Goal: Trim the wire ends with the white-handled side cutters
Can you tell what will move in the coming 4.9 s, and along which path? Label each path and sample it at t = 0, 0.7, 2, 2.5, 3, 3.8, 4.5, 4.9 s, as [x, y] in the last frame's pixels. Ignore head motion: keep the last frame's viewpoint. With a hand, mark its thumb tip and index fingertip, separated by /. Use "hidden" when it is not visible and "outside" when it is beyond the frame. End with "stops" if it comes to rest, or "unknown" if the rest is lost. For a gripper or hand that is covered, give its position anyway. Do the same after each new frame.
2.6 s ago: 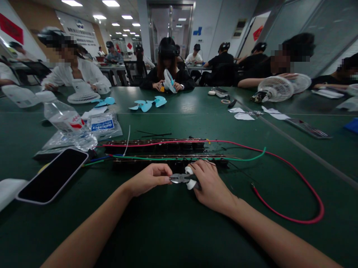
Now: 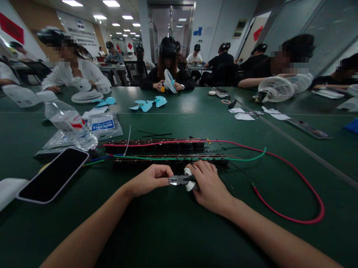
white-handled side cutters: [187, 179] [187, 180] [188, 178] [189, 178] [190, 177] [194, 174] stops
left hand: [174, 183]/[173, 182] [175, 183]/[172, 182] [173, 182]/[172, 181] [173, 181]/[172, 180] [173, 179]/[171, 179] [169, 178]/[177, 175] [172, 189]/[178, 196] [175, 180]/[179, 177]
right hand: [195, 183]/[185, 168] [196, 182]/[187, 172] [195, 182]/[186, 168] [195, 181]/[187, 170] [197, 180]/[188, 168] [200, 179]/[192, 166] stops

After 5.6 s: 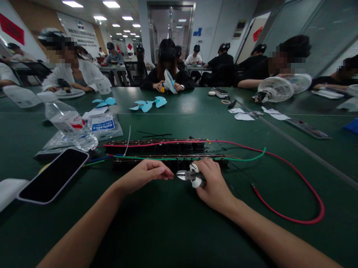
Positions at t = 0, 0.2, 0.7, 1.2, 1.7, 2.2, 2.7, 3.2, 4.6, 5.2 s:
white-handled side cutters: [193, 176] [193, 176] [193, 176] [192, 177] [193, 177] [193, 177] [192, 177] [192, 177] [183, 181] [190, 173]
left hand: [168, 168]/[172, 174] [155, 162]/[157, 176] [160, 172]/[167, 179] [174, 179]/[175, 170] [177, 180]/[171, 200] [175, 175]/[178, 182] [170, 179]/[167, 198] [169, 171]/[169, 175] [176, 180]/[178, 178] [174, 171]/[174, 174]
right hand: [200, 181]/[191, 168] [199, 181]/[190, 168] [199, 181]/[190, 167] [198, 181]/[190, 168] [199, 181]/[190, 168] [199, 181]/[190, 168] [199, 181]/[190, 168] [199, 181]/[190, 169] [195, 177]/[186, 164] [201, 175]/[192, 158]

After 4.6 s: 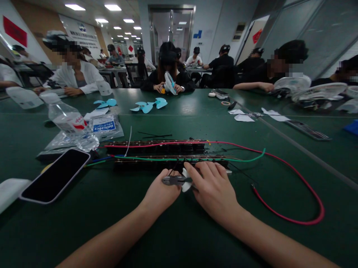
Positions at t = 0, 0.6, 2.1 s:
white-handled side cutters: [183, 181] [190, 174] [191, 176]
left hand: [176, 181]/[179, 178] [174, 171]/[175, 175] [179, 183]/[188, 173]
right hand: [195, 177]/[186, 164] [201, 175]/[193, 159] [200, 176]/[191, 162]

